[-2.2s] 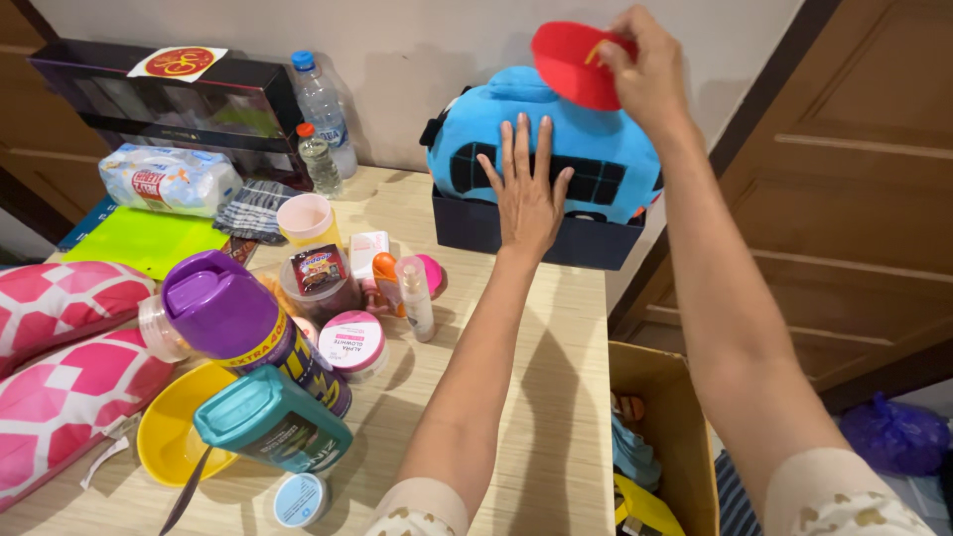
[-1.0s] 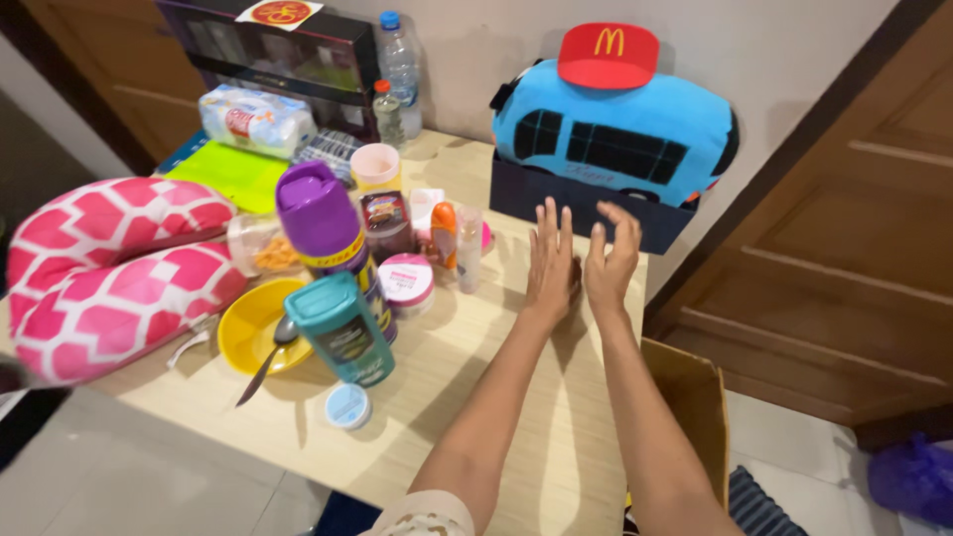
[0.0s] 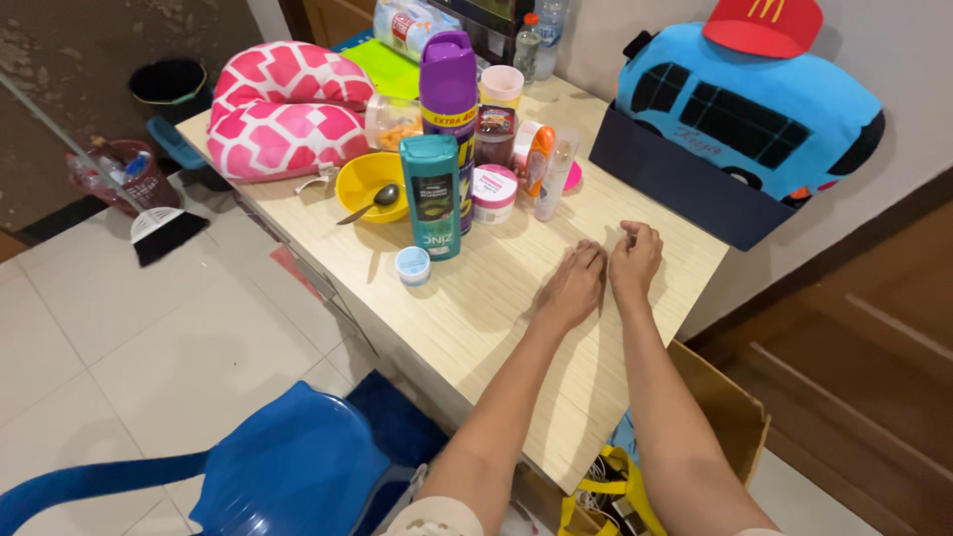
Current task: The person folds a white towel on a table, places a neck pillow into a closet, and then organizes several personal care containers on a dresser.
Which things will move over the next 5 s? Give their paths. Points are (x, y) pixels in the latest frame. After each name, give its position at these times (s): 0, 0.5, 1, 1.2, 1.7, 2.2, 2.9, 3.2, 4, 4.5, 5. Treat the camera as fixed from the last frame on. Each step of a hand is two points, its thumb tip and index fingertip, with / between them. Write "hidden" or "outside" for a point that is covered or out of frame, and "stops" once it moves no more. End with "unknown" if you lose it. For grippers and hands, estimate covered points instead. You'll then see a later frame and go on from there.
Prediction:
pink patterned neck pillow: (290, 109) (290, 109) (290, 109) (290, 109) (290, 109) (290, 109) (290, 109) (283, 104) (150, 91) (144, 142) (343, 197)
left hand: (595, 274)/(601, 254) (579, 296)/(587, 271) (527, 355)/(539, 329) (498, 369)/(513, 347) (344, 276)/(357, 264) (293, 194)/(291, 186) (285, 171)/(294, 174) (289, 185)/(295, 182) (246, 201)/(248, 197) (135, 237)/(116, 210) (237, 286)/(175, 250)
right hand: (625, 240)/(624, 225) (600, 271)/(596, 257) (555, 336)/(553, 322) (521, 351)/(519, 336) (361, 307)/(342, 286) (301, 224)/(282, 178) (271, 200)/(263, 178) (286, 169)/(273, 85) (166, 96)/(126, 52) (175, 161)/(186, 79) (450, 276)/(435, 237)

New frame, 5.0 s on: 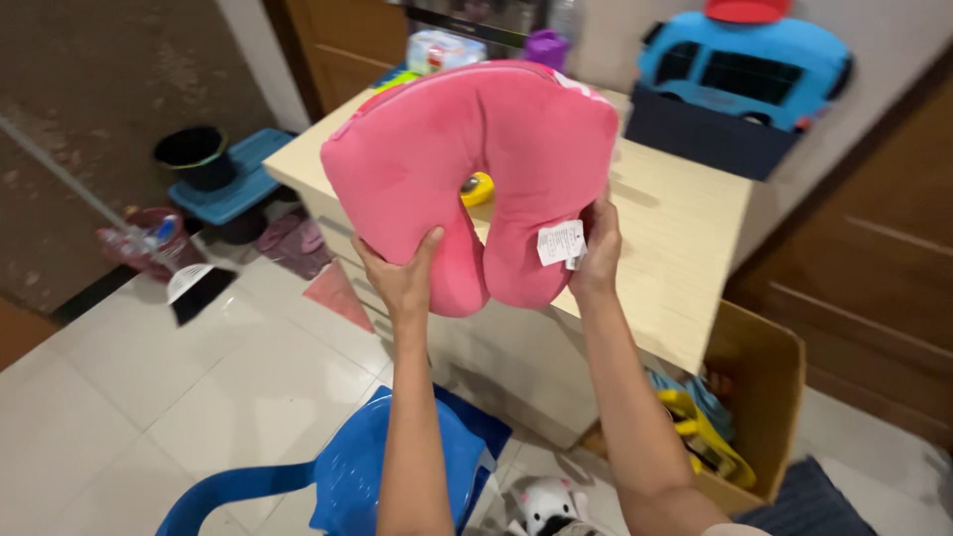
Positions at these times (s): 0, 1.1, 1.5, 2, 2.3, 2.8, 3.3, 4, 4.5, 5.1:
pink patterned neck pillow: (474, 171) outside outside outside outside outside outside outside outside outside
left hand: (438, 231)/(373, 218) outside outside outside outside outside outside outside outside outside
right hand: (599, 197)/(573, 176) outside outside outside outside outside outside outside unknown

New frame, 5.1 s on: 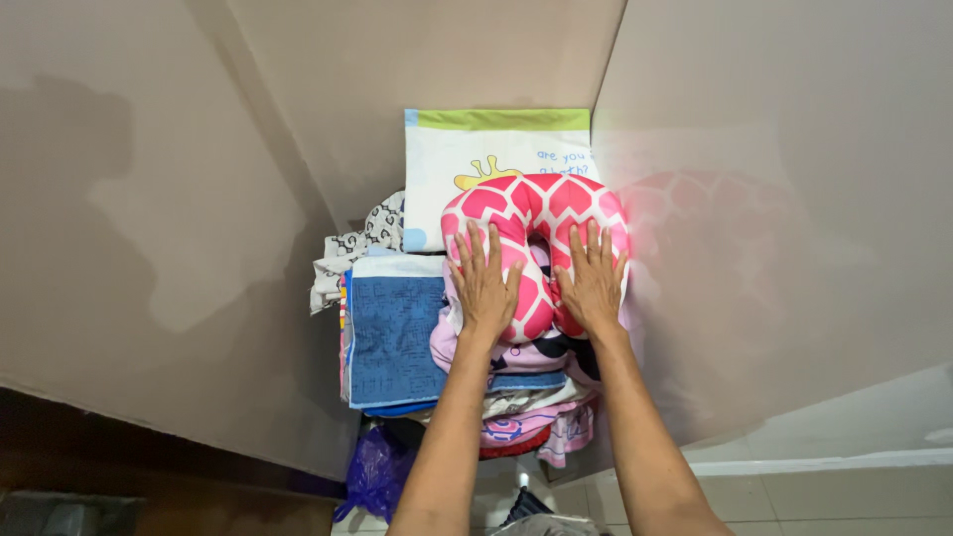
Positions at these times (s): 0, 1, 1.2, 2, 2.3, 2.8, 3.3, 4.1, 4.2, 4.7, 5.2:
left hand: (522, 266)/(491, 226) (538, 355)/(515, 316) (552, 399)/(524, 365) outside outside unknown
right hand: (556, 271)/(574, 228) (550, 343)/(556, 295) (549, 382)/(551, 333) outside outside unknown

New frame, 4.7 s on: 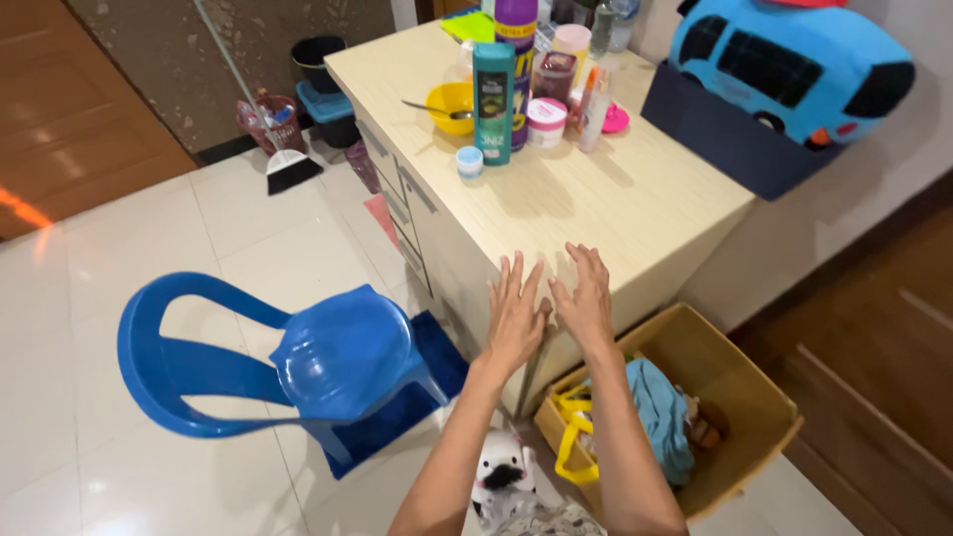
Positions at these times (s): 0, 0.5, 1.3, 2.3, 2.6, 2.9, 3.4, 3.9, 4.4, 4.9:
yellow bowl with spoon: (451, 107) (451, 107) (451, 107) (462, 114) (453, 108) (440, 96) (429, 86) stops
teal Zinc shampoo bottle: (493, 104) (493, 104) (493, 104) (493, 104) (493, 104) (493, 104) (493, 104) (493, 104) (504, 110) (550, 132)
left hand: (544, 310)/(539, 264) (542, 245)/(540, 202) (495, 168)/(501, 168) (446, 130)/(439, 131) (439, 125)/(429, 119) (427, 110)/(415, 106) (428, 116)/(417, 110) (460, 99)/(466, 91) (498, 157)/(482, 126) (543, 165)/(530, 131)
right hand: (553, 283)/(568, 247) (548, 209)/(559, 183) (542, 189)/(541, 170) (434, 141)/(437, 115) (433, 140)/(438, 114) (430, 135)/(435, 107) (418, 119)/(422, 88) (453, 79)/(451, 46) (478, 95)/(520, 57) (527, 110)/(567, 81)

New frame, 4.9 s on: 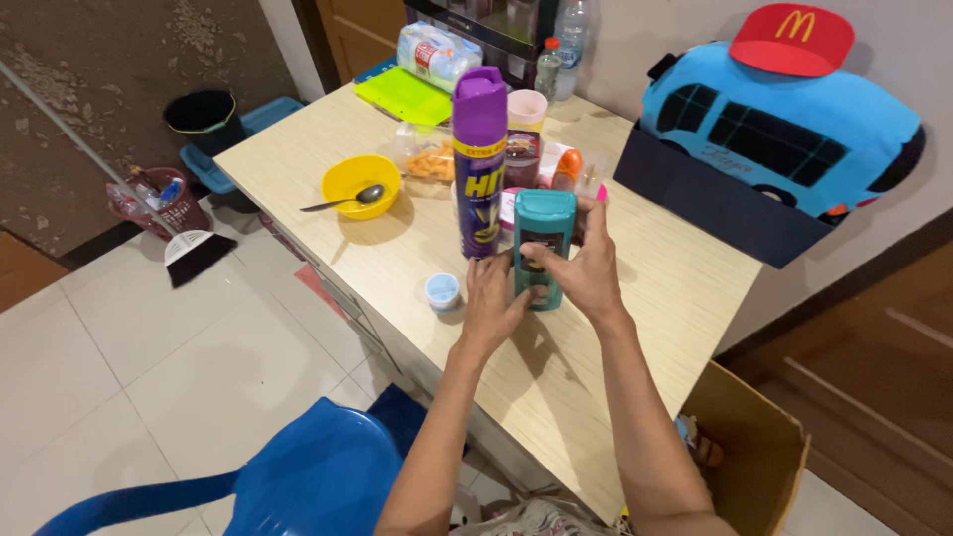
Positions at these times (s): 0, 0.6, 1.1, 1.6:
teal Zinc shampoo bottle: (542, 249) (607, 215) (607, 98) (592, 9)
left hand: (541, 291)/(516, 249) (536, 236)/(525, 200) (494, 31)/outside (550, 8)/outside
right hand: (521, 248)/(563, 202) (594, 200)/(655, 135) (589, 68)/outside outside

